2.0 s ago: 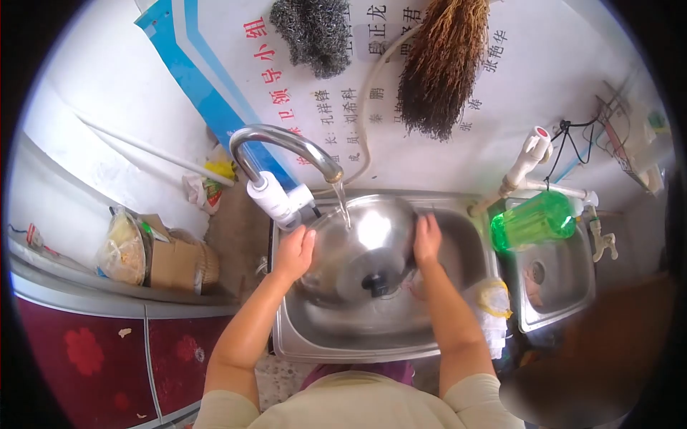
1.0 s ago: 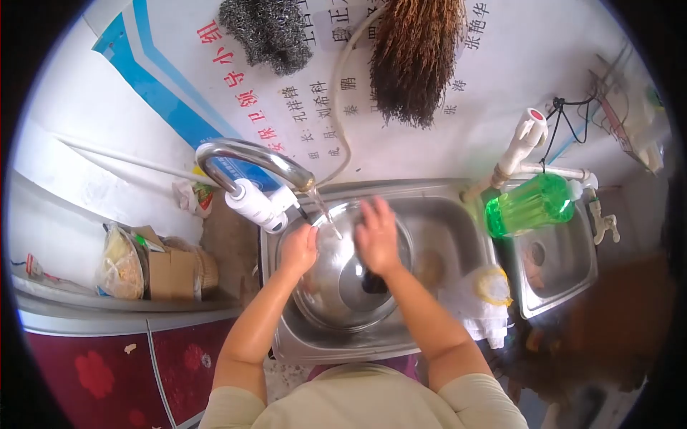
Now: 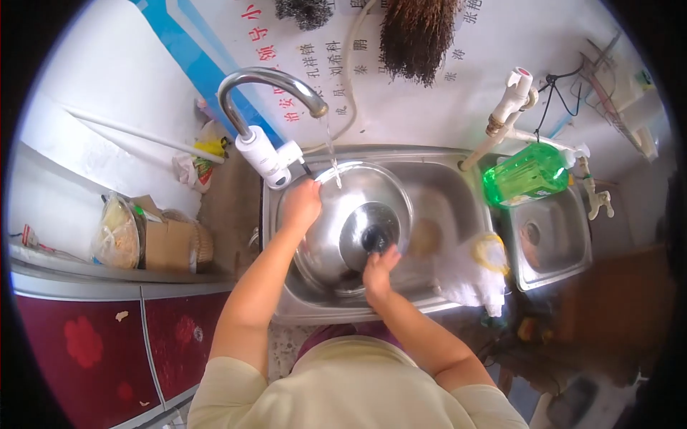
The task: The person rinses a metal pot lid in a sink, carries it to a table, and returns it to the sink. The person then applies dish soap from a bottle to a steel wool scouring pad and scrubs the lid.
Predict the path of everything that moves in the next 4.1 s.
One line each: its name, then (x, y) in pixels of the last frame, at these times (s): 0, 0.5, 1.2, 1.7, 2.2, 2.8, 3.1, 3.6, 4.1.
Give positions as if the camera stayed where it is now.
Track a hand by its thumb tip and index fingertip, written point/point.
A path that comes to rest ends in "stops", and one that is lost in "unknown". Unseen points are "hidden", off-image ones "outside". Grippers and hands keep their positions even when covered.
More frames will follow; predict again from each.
steel pot lid with black knob: (352, 228) (355, 229) (357, 227) (358, 227) (356, 226) (351, 227) (354, 224) (368, 224) (363, 209)
steel wool scouring pad: (380, 251) (402, 251) (384, 221) (374, 200) (407, 210) (377, 186) (411, 209) (413, 196) (415, 178)
left hand: (317, 182)/(314, 190) (319, 184)/(317, 191) (319, 184)/(316, 192) (319, 186)/(316, 195) (320, 186)/(317, 195) (318, 182)/(315, 191) (325, 184)/(321, 189) (346, 184)/(339, 189) (337, 177)/(327, 183)
right hand: (374, 253)/(393, 245) (402, 249)/(416, 238) (383, 213)/(387, 219) (372, 209)/(374, 189) (416, 193)/(429, 198) (376, 178)/(383, 166) (418, 194)/(423, 202) (383, 162)/(389, 169) (424, 156)/(426, 172)

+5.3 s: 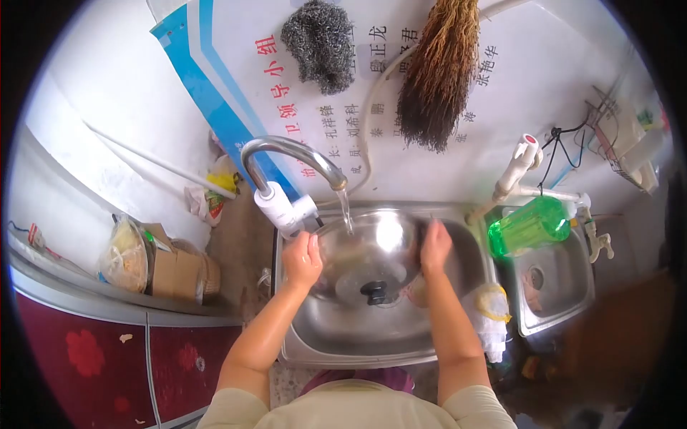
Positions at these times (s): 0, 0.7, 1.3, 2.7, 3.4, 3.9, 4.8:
steel pot lid with black knob: (366, 257) (360, 259) (347, 277) (362, 281) (367, 296) stops
steel wool scouring pad: (422, 240) (416, 239) (385, 233) (385, 313) (381, 264) (332, 276) (385, 259)
left hand: (318, 235)/(313, 242) (318, 236)/(314, 242) (332, 232)/(326, 239) (330, 239)/(336, 240) (324, 262)/(332, 258) (319, 257)/(330, 254) (327, 283)/(332, 259)
right hand: (435, 220)/(431, 235) (423, 219)/(420, 232) (379, 237)/(384, 227) (379, 313)/(383, 302) (377, 279)/(377, 258) (328, 294)/(324, 270) (386, 264)/(396, 247)

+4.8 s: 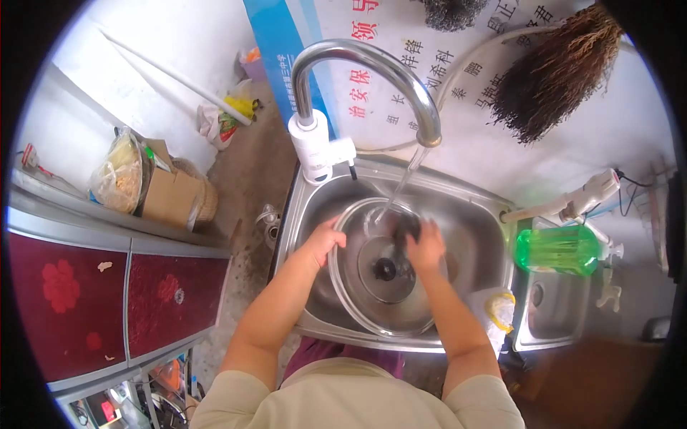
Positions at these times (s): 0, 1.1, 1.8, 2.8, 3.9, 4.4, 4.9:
steel pot lid with black knob: (386, 266) (417, 248) (397, 245) (390, 248) (392, 243) (409, 246) (409, 246)
steel wool scouring pad: (408, 231) (437, 226) (429, 237) (380, 212) (374, 210) (385, 215) (389, 196)
left hand: (343, 242)/(353, 216) (376, 231)/(371, 229) (358, 232)/(359, 227) (347, 229)/(347, 214) (350, 218)/(349, 191) (370, 191)/(399, 197) (374, 192)/(396, 198)
right hand: (407, 235)/(423, 221) (432, 231)/(450, 210) (421, 242)/(438, 219) (368, 213)/(397, 194) (381, 224)/(387, 193) (392, 205)/(394, 190) (380, 195)/(401, 182)

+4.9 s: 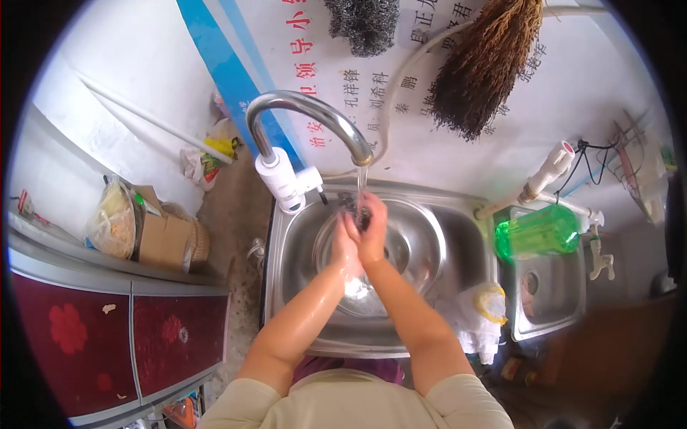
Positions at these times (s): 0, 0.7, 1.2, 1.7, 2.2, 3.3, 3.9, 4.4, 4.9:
steel pot lid with black knob: (384, 256) (384, 256) (384, 256) (379, 257) (370, 257) (359, 252) (383, 242) (393, 216) (398, 222)
steel wool scouring pad: (357, 214) (380, 210) (366, 233) (414, 236) (427, 249) hidden hidden hidden hidden
left hand: (343, 213)/(366, 215) (367, 208)/(383, 214) (389, 230)/(393, 225) (352, 223)/(345, 210) (345, 236)/(328, 234) (339, 223)/(323, 220) (372, 215)/(362, 207) (338, 229)/(331, 220) (331, 220)/(327, 225)
right hand: (349, 215)/(365, 199) (373, 214)/(387, 198) (368, 231)/(372, 216) (414, 235)/(428, 227) (425, 250)/(440, 237) (348, 224)/(351, 212) (403, 219)/(409, 214) (459, 221)/(474, 235) (457, 249)/(462, 244)

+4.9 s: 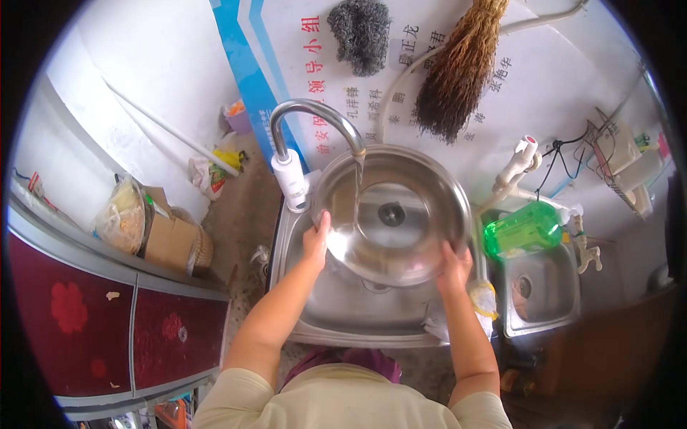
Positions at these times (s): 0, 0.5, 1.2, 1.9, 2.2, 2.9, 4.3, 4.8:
steel pot lid with black knob: (391, 216) (395, 222) (368, 254) (373, 229) (372, 215) (367, 222) (403, 232) (402, 228)
left hand: (333, 218)/(329, 224) (343, 244)/(338, 240) (313, 256)/(320, 223) (313, 220)/(325, 227) (326, 206)/(330, 214) (336, 211)/(327, 222) (372, 209)/(369, 212) (340, 247)/(344, 235)
right hand: (444, 242)/(449, 238) (444, 256)/(448, 247) (415, 278)/(421, 274) (428, 210)/(434, 215) (416, 186)/(425, 196) (351, 214)/(375, 187) (421, 251)/(410, 254) (420, 248)/(408, 252)

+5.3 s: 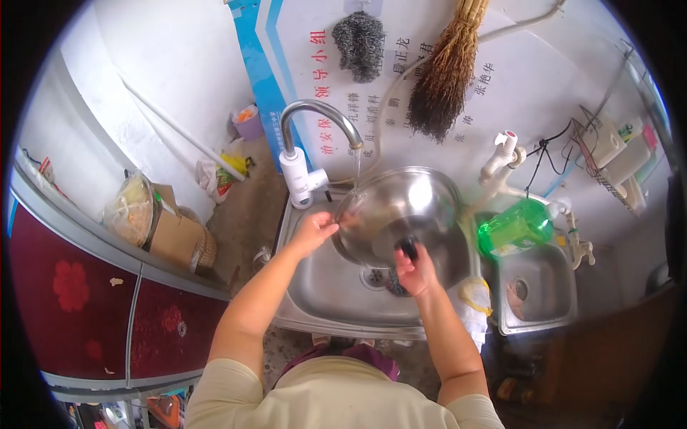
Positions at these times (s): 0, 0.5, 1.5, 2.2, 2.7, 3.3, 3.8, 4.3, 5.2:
steel pot lid with black knob: (396, 218) (364, 233) (366, 251) (383, 246) (386, 254) (385, 242) (372, 242) (372, 251) (357, 252)
steel wool scouring pad: (396, 284) (396, 279) (399, 214) (354, 241) (361, 237) (385, 219) (407, 204) (360, 236) (377, 223)
left hand: (336, 227)/(337, 222) (339, 202)/(342, 208) (359, 197)/(364, 205) (367, 206)/(372, 210) (362, 215)/(365, 223) (357, 201)/(362, 216) (365, 209)/(365, 210) (340, 222)/(340, 231) (335, 215)/(331, 224)
right hand: (415, 242)/(402, 246) (400, 250)/(398, 262) (395, 208)/(401, 195) (349, 248)/(349, 239) (369, 240)/(370, 234) (349, 246)/(348, 239) (398, 205)/(407, 197) (358, 253)/(357, 251) (367, 234)/(371, 225)

